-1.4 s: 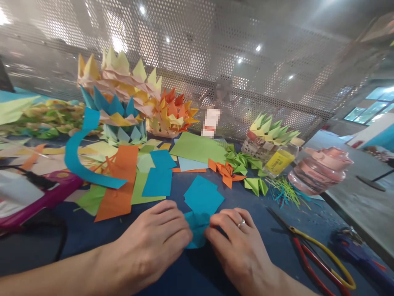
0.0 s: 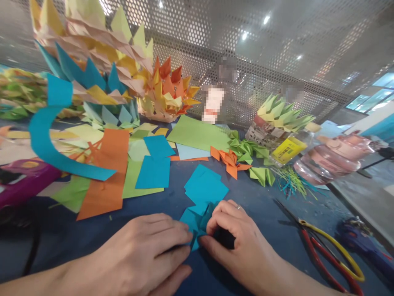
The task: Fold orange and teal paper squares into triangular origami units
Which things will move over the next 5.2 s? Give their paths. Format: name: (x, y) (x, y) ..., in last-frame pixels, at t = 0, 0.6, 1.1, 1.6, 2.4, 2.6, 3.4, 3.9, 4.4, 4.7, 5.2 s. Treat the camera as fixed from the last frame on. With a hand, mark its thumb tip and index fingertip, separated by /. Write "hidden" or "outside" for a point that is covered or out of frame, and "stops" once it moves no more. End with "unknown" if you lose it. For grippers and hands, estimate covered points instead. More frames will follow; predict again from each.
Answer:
teal folded origami unit: (197, 224) (198, 222) (198, 224) (197, 231) (202, 227) (197, 228) (195, 232) (189, 230) (201, 234) (203, 233) (204, 236)
left hand: (193, 258)/(198, 253) (187, 250)/(193, 253) (186, 247)/(191, 259) (173, 219)/(188, 236) unknown
right hand: (202, 235)/(211, 240) (203, 238)/(211, 239) (215, 232)/(210, 227) (219, 229)/(212, 240) (214, 271)/(196, 265) (214, 269)/(200, 268) (220, 243)/(203, 236) (212, 242)/(202, 228) (212, 259)/(209, 222) (217, 247)/(203, 242) (223, 246)/(207, 239)

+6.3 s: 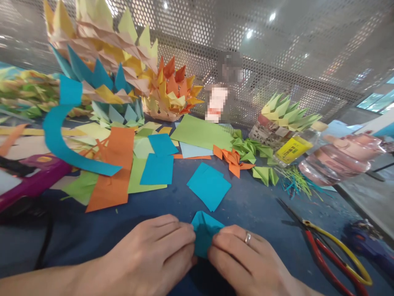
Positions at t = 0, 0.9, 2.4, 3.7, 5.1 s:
left hand: (196, 246)/(198, 251) (186, 248)/(198, 244) (190, 261)/(199, 248) (195, 267)/(196, 252) unknown
right hand: (221, 250)/(208, 259) (211, 245)/(208, 252) (209, 233)/(211, 246) (211, 236)/(223, 249) (213, 217)/(199, 209)

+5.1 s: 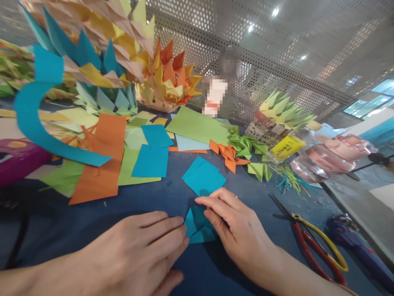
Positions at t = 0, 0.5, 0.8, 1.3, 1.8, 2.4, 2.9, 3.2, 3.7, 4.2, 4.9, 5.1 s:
teal folded origami unit: (199, 226) (201, 237) (204, 250) (203, 257) (204, 258) (205, 260) (204, 258) (205, 255) (207, 253) (210, 256) (216, 256) (214, 255)
right hand: (208, 210)/(194, 202) (200, 221)/(199, 223) (203, 234)/(193, 225) (203, 235)/(193, 238) (207, 239)/(193, 242) (209, 240)/(192, 242) (222, 253)/(198, 245) (219, 251)/(204, 244) (228, 252)/(221, 255) (231, 259)/(229, 262) (222, 271)/(233, 273) (218, 274)/(229, 271)

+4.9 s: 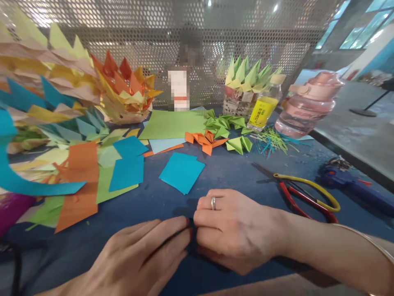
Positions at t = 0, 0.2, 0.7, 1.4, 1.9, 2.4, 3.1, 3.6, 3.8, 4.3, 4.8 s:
left hand: (171, 254)/(189, 241) (176, 243)/(188, 228) (182, 243)/(186, 247) (183, 233)/(185, 239) (177, 246)/(190, 242) unknown
right hand: (196, 246)/(211, 244) (195, 249)/(209, 244) (200, 246)/(208, 243) (197, 237)/(199, 231) (197, 238)/(192, 225) (194, 245)/(192, 225) (201, 229)/(191, 231) (197, 226)/(194, 240) (202, 229)/(199, 240) (199, 235)/(202, 245) (200, 243)/(200, 245)

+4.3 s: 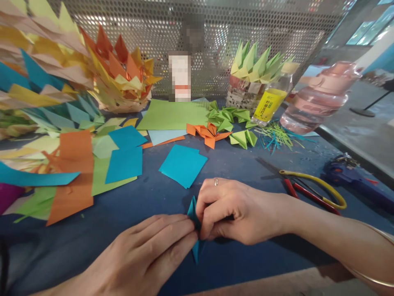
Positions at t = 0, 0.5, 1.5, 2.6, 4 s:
left hand: (172, 249)/(200, 237) (179, 263)/(202, 255) (176, 277)/(198, 266) (177, 280)/(194, 267) (182, 275)/(197, 263)
right hand: (203, 230)/(205, 241) (204, 239)/(204, 242) (204, 240)/(204, 242) (196, 239)/(203, 239) (192, 222)/(195, 222)

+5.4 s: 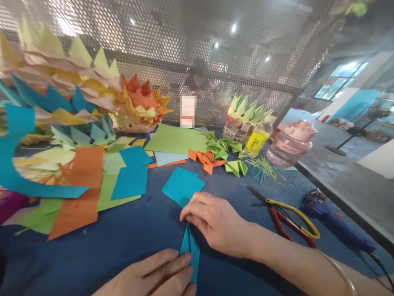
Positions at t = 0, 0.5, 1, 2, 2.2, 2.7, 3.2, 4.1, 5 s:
teal folded origami unit: (190, 250) (187, 246) (212, 174) stops
teal paper square: (182, 187) (182, 187) (182, 187) (178, 212) (177, 215) (172, 221) (178, 226) (175, 223) (172, 227)
right hand: (187, 217)/(183, 223) (195, 229)/(198, 230) (211, 186)/(208, 178) (195, 209)/(185, 209) (192, 214)/(188, 219) (186, 227)/(180, 230) (185, 244)/(180, 244) (184, 235)/(183, 213) (183, 242)/(182, 210)

